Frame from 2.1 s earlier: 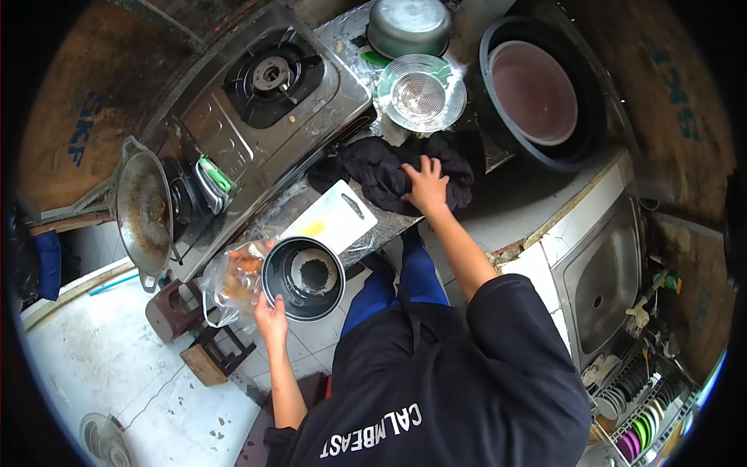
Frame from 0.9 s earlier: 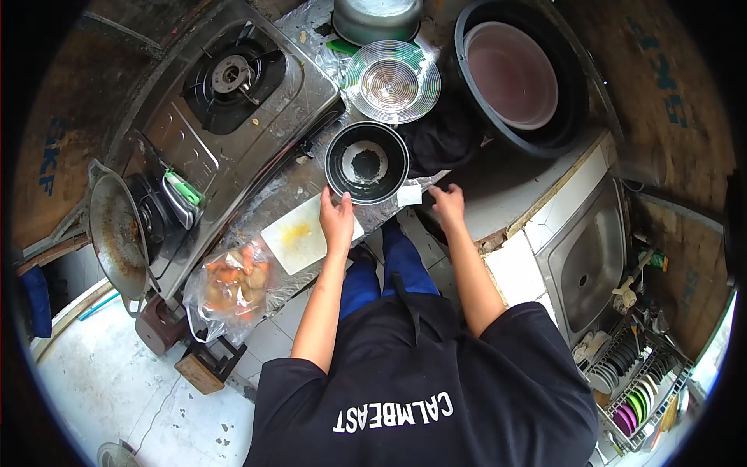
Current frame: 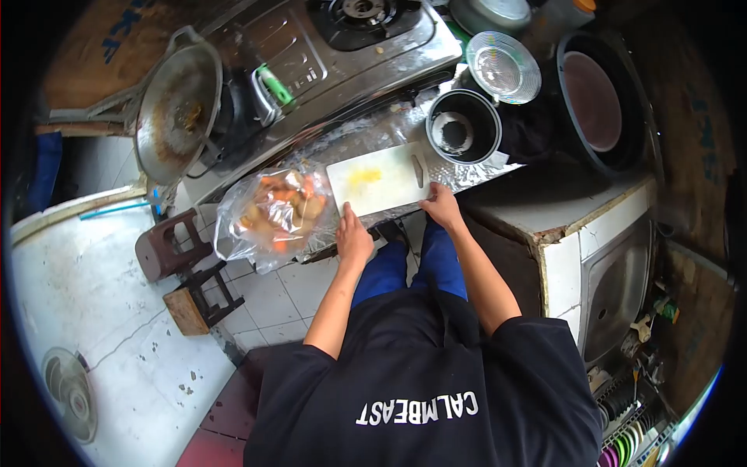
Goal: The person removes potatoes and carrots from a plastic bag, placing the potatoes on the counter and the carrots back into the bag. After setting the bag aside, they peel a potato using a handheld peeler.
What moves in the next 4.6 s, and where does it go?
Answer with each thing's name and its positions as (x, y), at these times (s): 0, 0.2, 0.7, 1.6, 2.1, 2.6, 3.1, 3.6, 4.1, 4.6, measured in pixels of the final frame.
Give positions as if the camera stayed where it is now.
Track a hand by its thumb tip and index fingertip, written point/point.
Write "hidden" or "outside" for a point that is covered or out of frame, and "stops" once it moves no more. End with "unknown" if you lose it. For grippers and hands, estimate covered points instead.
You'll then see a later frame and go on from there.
wooden stool: hidden hidden hidden (406, 314) (412, 335) (405, 320) (391, 279) (365, 270) hidden hidden
clear plastic bag of vegetables: (278, 210) (278, 210) (278, 210) (278, 210) (278, 210) (278, 210) (278, 210) (278, 210) (281, 220) (280, 250)
left hand: (361, 233)/(350, 211) (359, 239)/(345, 215) (360, 291)/(352, 281) (393, 326)/(394, 319) (410, 357)/(409, 348) (403, 328)/(400, 317) (389, 282)/(386, 266) (348, 268)/(347, 256) (245, 232)/(238, 231) (325, 241)/(325, 232)
right hand: (419, 203)/(427, 188) (410, 202)/(422, 179) (478, 265)/(480, 252) (409, 311)/(405, 304) (417, 334)/(416, 331) (421, 309)/(421, 307) (415, 264)/(414, 262) (395, 244)/(388, 236) (386, 249)/(381, 239) (410, 248)/(405, 240)

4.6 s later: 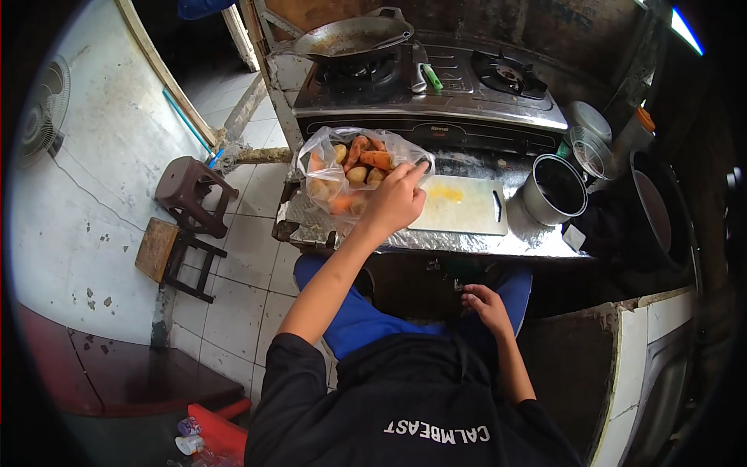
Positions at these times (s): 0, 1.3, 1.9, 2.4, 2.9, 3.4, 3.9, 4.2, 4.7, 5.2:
clear plastic bag of vegetables: (356, 173) (357, 169) (351, 159) (363, 168) (362, 176) (379, 153) (379, 153) (363, 171) stops
small yellow potato: hidden (315, 206) (407, 203) (467, 224) (475, 193) (480, 169) stops
small round potato: hidden hidden hidden (459, 207) (465, 181) (469, 160) stops
brown potato: hidden hidden hidden hidden hidden (333, 159) (482, 192) (499, 164) (503, 170) (504, 168)
left hand: (418, 184)/(423, 177) (300, 195)/(315, 181) (403, 200)/(404, 157) (379, 177)/(375, 164) (384, 184)/(370, 165) (334, 157)/(303, 133) (419, 188)/(413, 163) (362, 184)/(364, 171) (382, 210)/(389, 181) (363, 208)/(364, 190)
right hand: (468, 297)/(464, 289) (350, 186)/(354, 171) (408, 161)/(387, 167) (469, 184)/(459, 187) (456, 169)/(456, 153) (474, 167)/(481, 150) (490, 181)/(479, 183) (492, 164)/(505, 161) (502, 173)/(511, 158) (501, 174)/(510, 160)

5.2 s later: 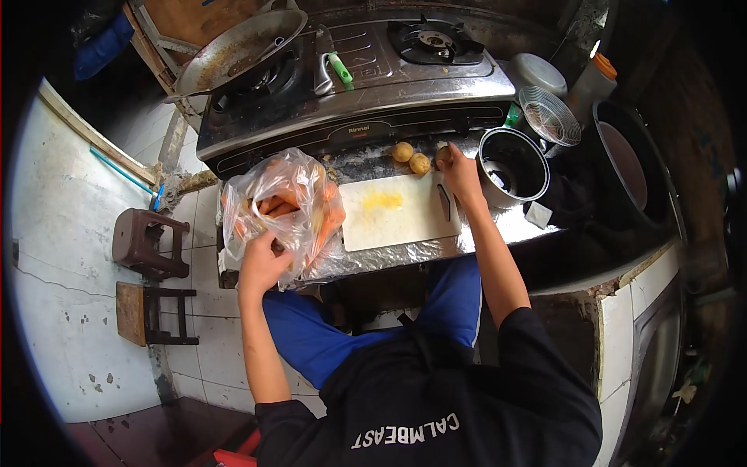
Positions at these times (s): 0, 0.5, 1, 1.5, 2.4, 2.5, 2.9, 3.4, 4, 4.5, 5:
clear plastic bag of vegetables: (282, 214) (272, 211) (277, 218) (281, 214) (285, 213) (281, 216) (287, 209) (284, 214) (264, 215) (284, 212) (284, 214)
large dark oval potato: (278, 246) (277, 235) (384, 161) stops
round brown potato: hidden hidden hidden hidden (262, 181) (290, 192) (453, 193) (455, 167) stops
round yellow potato: hidden hidden hidden hidden hidden hidden hidden hidden (340, 241) (375, 170) (346, 170)
left hand: (289, 254)/(286, 230) (287, 251)/(261, 215) (235, 217)/(237, 206) (297, 181)/(296, 153) (271, 187)/(232, 152) (298, 206)/(257, 154) (271, 230)/(274, 218) (271, 228)/(262, 205) (348, 264)/(322, 209) (251, 194)/(252, 181) (251, 191)/(248, 184)
right hand: (442, 163)/(450, 144) (381, 212)/(378, 190) (377, 173)/(384, 151) (354, 203)/(355, 181) (320, 205)/(325, 179) (311, 209)/(312, 185) (449, 191)/(452, 189) (460, 202)/(465, 196) (358, 243)/(337, 225) (369, 183)/(376, 154) (351, 175)/(351, 161)

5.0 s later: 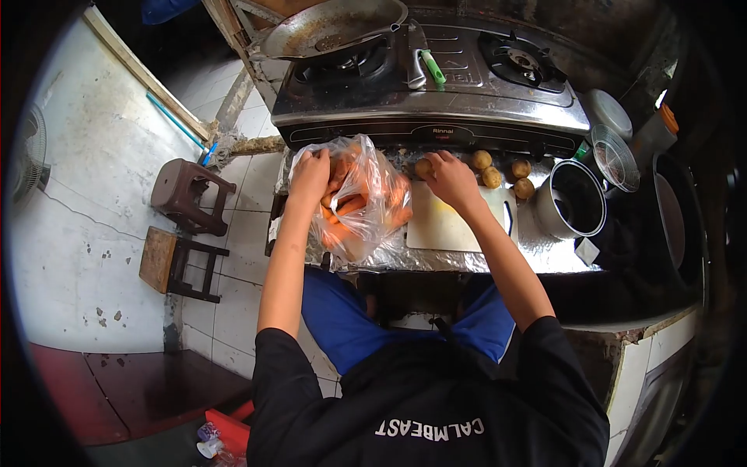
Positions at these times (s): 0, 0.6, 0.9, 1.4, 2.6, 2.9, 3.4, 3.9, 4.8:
oval tan potato: hidden hidden hidden (325, 163) (438, 165) stops
large tan potato: hidden hidden hidden hidden hidden hidden hidden (374, 227) (455, 154)
left hand: (323, 167)/(321, 160) (322, 155)/(317, 149) (320, 151)/(313, 146) (325, 171)/(313, 150) (369, 225)/(368, 215) (347, 218)/(347, 212) (386, 228)/(365, 215) (380, 247)/(359, 208) (309, 184)/(306, 183)
right hand: (428, 174)/(431, 160) (421, 190)/(423, 172) (420, 196)/(421, 176) (431, 202)/(432, 183) (442, 178)/(447, 150) (405, 231)/(408, 205) (408, 242)/(415, 203) (364, 239)/(365, 212) (455, 164)/(468, 145)

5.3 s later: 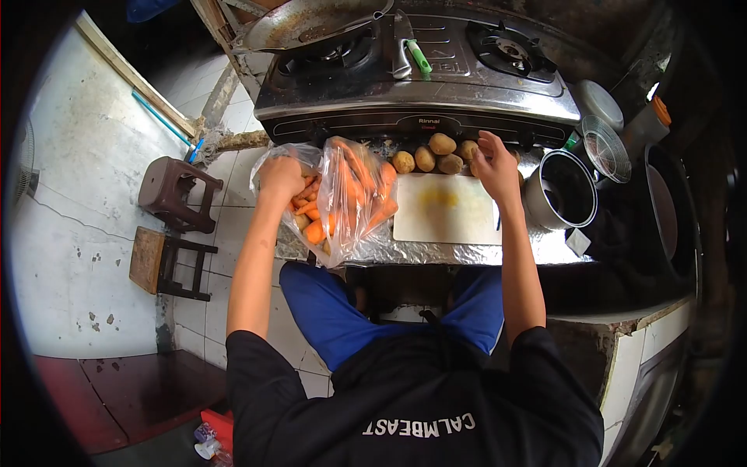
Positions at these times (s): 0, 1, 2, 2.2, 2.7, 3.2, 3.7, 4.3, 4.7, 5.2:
golden potato: hidden (498, 231) (511, 195) stops
oval brown potato: hidden hidden (300, 226) (297, 231) (397, 267) (507, 170) (491, 159) stops
left hand: (296, 178)/(292, 164) (327, 214)/(324, 198) (302, 248)/(298, 218) (303, 245)/(293, 220) (404, 286)/(391, 249) (299, 211)/(300, 198) (301, 176)/(302, 162) (307, 159)/(305, 158) (305, 160)/(302, 153) (316, 241)/(302, 200)
right hand: (474, 149)/(482, 132) (499, 227)/(486, 230) (513, 220)/(520, 210) (514, 220)/(520, 211) (435, 259)/(404, 244) (502, 170)/(512, 160) (508, 172)/(514, 163) (495, 191)/(501, 176) (508, 194)/(516, 179) (395, 251)/(389, 230)

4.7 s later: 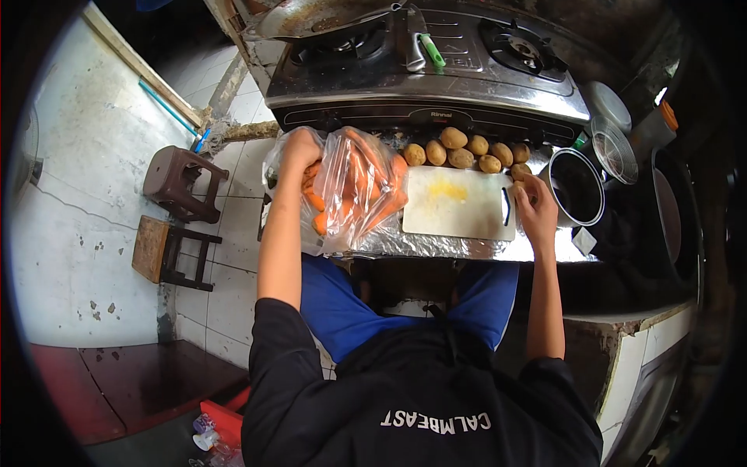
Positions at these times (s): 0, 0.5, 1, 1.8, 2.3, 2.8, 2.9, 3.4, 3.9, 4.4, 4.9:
pale round potato: hidden (322, 214) (447, 165) (418, 136) (418, 137) (420, 136) (420, 136) (420, 136) (420, 136) hidden hidden
yellow-brown potato: hidden hidden hidden (334, 244) (309, 223) (469, 176) (488, 152) (480, 151) stops
left hand: (315, 150)/(312, 143) (328, 229)/(315, 188) (317, 233)/(311, 218) (347, 251)/(331, 233) (329, 228)/(297, 211) (337, 204)/(324, 188) (311, 199)/(307, 189) (355, 205)/(352, 179) (371, 190)/(379, 176) (371, 164)/(367, 164) (367, 150)/(363, 145)
right hand: (519, 190)/(526, 175) (407, 242)/(400, 221) (432, 174)/(448, 152) (417, 134)/(426, 132) (411, 142)/(423, 135) (463, 179)/(468, 167) (477, 157)/(490, 138) (402, 190)/(414, 154) (401, 155)/(394, 144) (399, 153)/(390, 132) (385, 153)/(375, 131)

